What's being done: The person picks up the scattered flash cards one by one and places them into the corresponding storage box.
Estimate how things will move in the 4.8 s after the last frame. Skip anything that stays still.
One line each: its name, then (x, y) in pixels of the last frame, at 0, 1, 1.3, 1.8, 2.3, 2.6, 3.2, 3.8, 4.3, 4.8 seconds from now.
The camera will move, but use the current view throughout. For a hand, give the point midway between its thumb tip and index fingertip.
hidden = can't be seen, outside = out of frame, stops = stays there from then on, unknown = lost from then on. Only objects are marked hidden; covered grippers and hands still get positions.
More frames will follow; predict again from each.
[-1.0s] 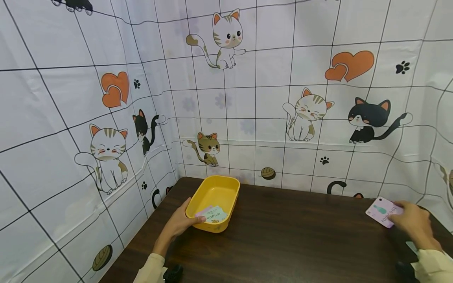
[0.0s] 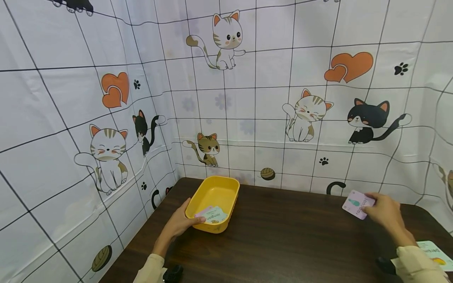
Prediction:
pink flash card with teal picture: (358, 204) (346, 202) (344, 202) (339, 200) (336, 200) (336, 199) (335, 199) (327, 197) (319, 195) (312, 195)
right hand: (368, 200) (356, 198) (353, 198) (347, 196) (345, 196) (344, 195) (343, 194) (335, 193) (327, 192) (320, 192)

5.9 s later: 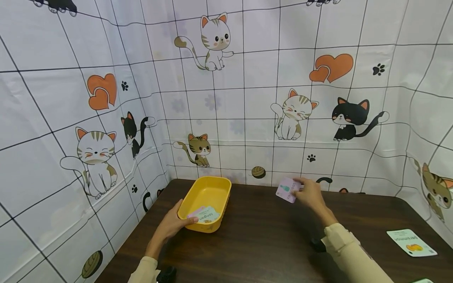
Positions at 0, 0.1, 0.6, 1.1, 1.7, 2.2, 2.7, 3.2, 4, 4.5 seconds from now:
pink flash card with teal picture: (289, 189) (287, 190) (278, 189) (270, 188) (260, 190) (252, 188) (245, 189) (239, 191) (226, 195) (219, 199)
right hand: (295, 186) (294, 186) (285, 185) (277, 184) (267, 185) (259, 185) (251, 185) (245, 187) (232, 190) (225, 193)

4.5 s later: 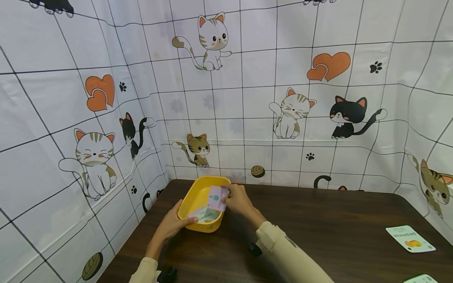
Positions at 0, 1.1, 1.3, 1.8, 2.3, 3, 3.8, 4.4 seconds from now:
pink flash card with teal picture: (218, 198) (207, 214) stops
right hand: (223, 192) (213, 201) (214, 201) (228, 196) (248, 191) (272, 191) (298, 193) (322, 194)

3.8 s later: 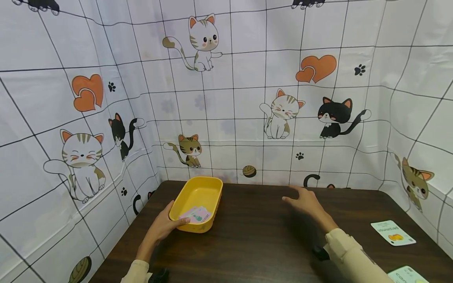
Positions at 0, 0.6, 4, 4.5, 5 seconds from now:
mint green flash card with orange persimmon picture: (393, 233) (393, 233) hidden hidden (378, 222)
right hand: (288, 191) (311, 193) unknown

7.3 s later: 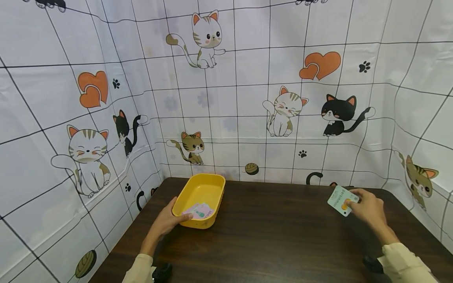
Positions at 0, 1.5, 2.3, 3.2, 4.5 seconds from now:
mint green flash card with orange persimmon picture: (343, 200) (309, 190) (291, 190) (277, 189) (257, 189)
right hand: (351, 196) (315, 185) (296, 186) (283, 185) (263, 185)

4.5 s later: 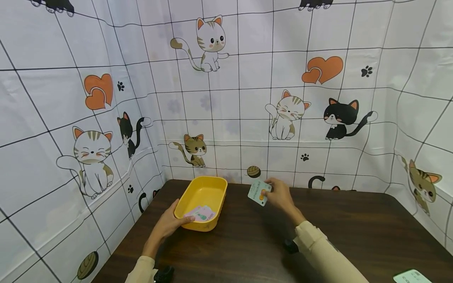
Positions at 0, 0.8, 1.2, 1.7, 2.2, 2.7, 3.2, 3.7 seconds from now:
mint green flash card with orange persimmon picture: (259, 192) (240, 190) (232, 191) (222, 194) (215, 197) (209, 199) (204, 203) (205, 207)
right hand: (265, 188) (245, 186) (236, 187) (227, 189) (220, 191) (213, 193) (209, 197) (209, 200)

